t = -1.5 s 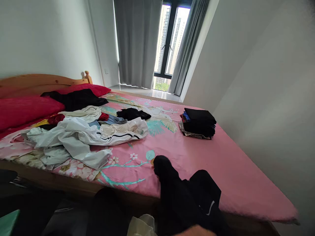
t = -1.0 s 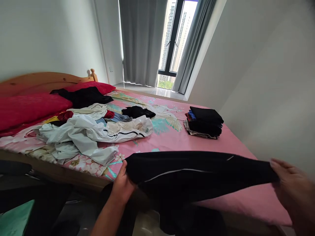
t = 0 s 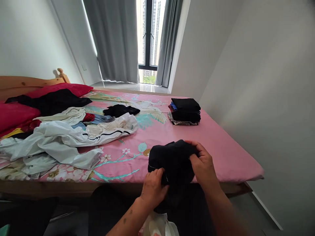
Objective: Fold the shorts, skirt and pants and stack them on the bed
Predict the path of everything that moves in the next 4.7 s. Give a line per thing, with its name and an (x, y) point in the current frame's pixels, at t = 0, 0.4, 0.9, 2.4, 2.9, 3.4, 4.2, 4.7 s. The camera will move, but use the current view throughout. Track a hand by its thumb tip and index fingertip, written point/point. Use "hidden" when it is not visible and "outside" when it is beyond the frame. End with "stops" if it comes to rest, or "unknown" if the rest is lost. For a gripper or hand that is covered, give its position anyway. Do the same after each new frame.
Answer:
black shorts with white piping: (172, 163) (166, 152) (172, 157) (157, 117) (158, 144) (161, 153) stops
left hand: (164, 185)/(164, 172) (130, 129)/(126, 124) (132, 131)/(130, 127) unknown
right hand: (190, 153)/(186, 141) (206, 146)/(197, 140) (212, 131)/(208, 120) (210, 91)/(205, 84) (198, 161)/(192, 156) (199, 178)/(201, 172) (200, 180)/(196, 170) (197, 177)/(189, 170)

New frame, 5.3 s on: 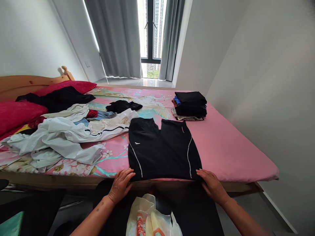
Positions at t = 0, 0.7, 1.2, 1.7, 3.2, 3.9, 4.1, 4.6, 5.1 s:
black shorts with white piping: (163, 151) (164, 154) (163, 155) (161, 151) (154, 148) (164, 141) (155, 144) (136, 134) (159, 152)
left hand: (129, 181)/(135, 175) (119, 169)/(123, 167) (129, 153)/(125, 160) (158, 167)/(160, 164) (147, 167)/(150, 157) (124, 77)/(125, 77) (121, 79)/(121, 80) (186, 137)/(184, 134) (198, 170)/(200, 168)
right hand: (205, 182)/(197, 174) (221, 169)/(217, 166) (202, 154)/(200, 155) (163, 169)/(162, 166) (180, 138)/(175, 135) (204, 59)/(199, 71) (183, 75)/(180, 77) (182, 112)/(178, 108) unknown

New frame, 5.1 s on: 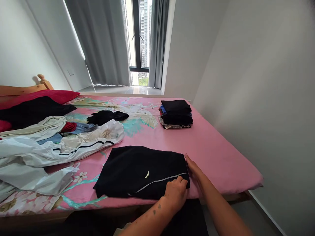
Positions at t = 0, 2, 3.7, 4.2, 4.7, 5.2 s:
black shorts with white piping: (142, 172) (203, 184) (145, 182) (130, 146) (142, 167) (145, 171)
left hand: (184, 190)/(187, 187) outside (84, 174)/(87, 181) (98, 172)/(96, 182) (119, 201)/(120, 204) (118, 205)/(119, 210)

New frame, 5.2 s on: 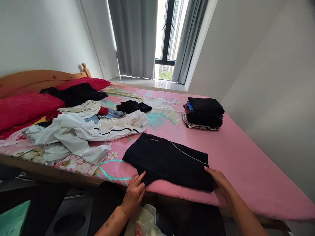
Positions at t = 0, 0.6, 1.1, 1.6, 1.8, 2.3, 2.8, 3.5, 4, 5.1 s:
black shorts with white piping: (168, 163) (179, 167) (176, 165) (182, 169) (188, 170) (161, 164) (158, 164) (164, 167) stops
left hand: (144, 186)/(144, 190) (167, 172)/(171, 167) (171, 162)/(173, 153) (189, 164)/(187, 151) (200, 172)/(197, 159) (161, 186)/(162, 174) (147, 177)/(153, 173) (151, 157)/(147, 155) (154, 155)/(150, 152) (179, 158)/(183, 151)
right hand: (204, 167)/(203, 170) (213, 169)/(212, 173) (213, 169)/(211, 171) (224, 174)/(218, 171) (231, 171)/(225, 167) (165, 151)/(174, 144) (168, 156)/(169, 153) (170, 193)/(166, 181) (173, 195)/(167, 182) (184, 178)/(184, 180)

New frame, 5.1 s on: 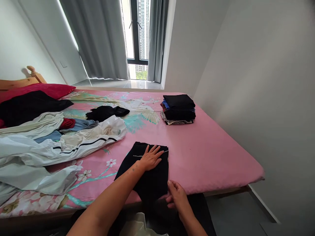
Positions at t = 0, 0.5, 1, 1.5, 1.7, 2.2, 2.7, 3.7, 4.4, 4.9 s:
black shorts with white piping: (147, 172) (148, 170) (158, 168) (146, 173) (145, 175) (149, 173) (145, 174) (159, 182) (185, 150) (186, 150)
left hand: (160, 160)/(164, 152) (164, 155)/(165, 147) (135, 148)/(143, 154) (127, 150)/(127, 144) (138, 169)/(139, 157) (141, 164)/(141, 153) (119, 164)/(119, 162) (141, 164)/(144, 166) (178, 162)/(176, 162) (174, 154)/(170, 155)
right hand: (167, 180)/(168, 181) (165, 176)/(164, 160) (135, 174)/(136, 158) (135, 173)/(132, 167) (146, 167)/(144, 159) (168, 163)/(171, 161) (159, 166)/(162, 167) (177, 169)/(173, 164) (204, 137)/(205, 133) (202, 165)/(200, 170)

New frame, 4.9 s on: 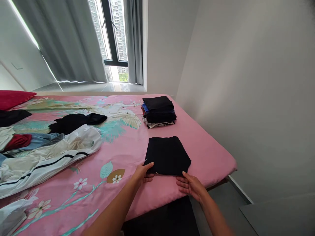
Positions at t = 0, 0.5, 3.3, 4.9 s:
black shorts with white piping: (166, 156) (168, 180) (164, 155) (164, 155)
white jacket with black stripe: (32, 172) (32, 172) outside hidden
cream garment: (35, 157) (35, 157) (81, 177) outside
right hand: (182, 171)/(181, 175) (191, 186)/(189, 183) (121, 207)/(127, 196) outside

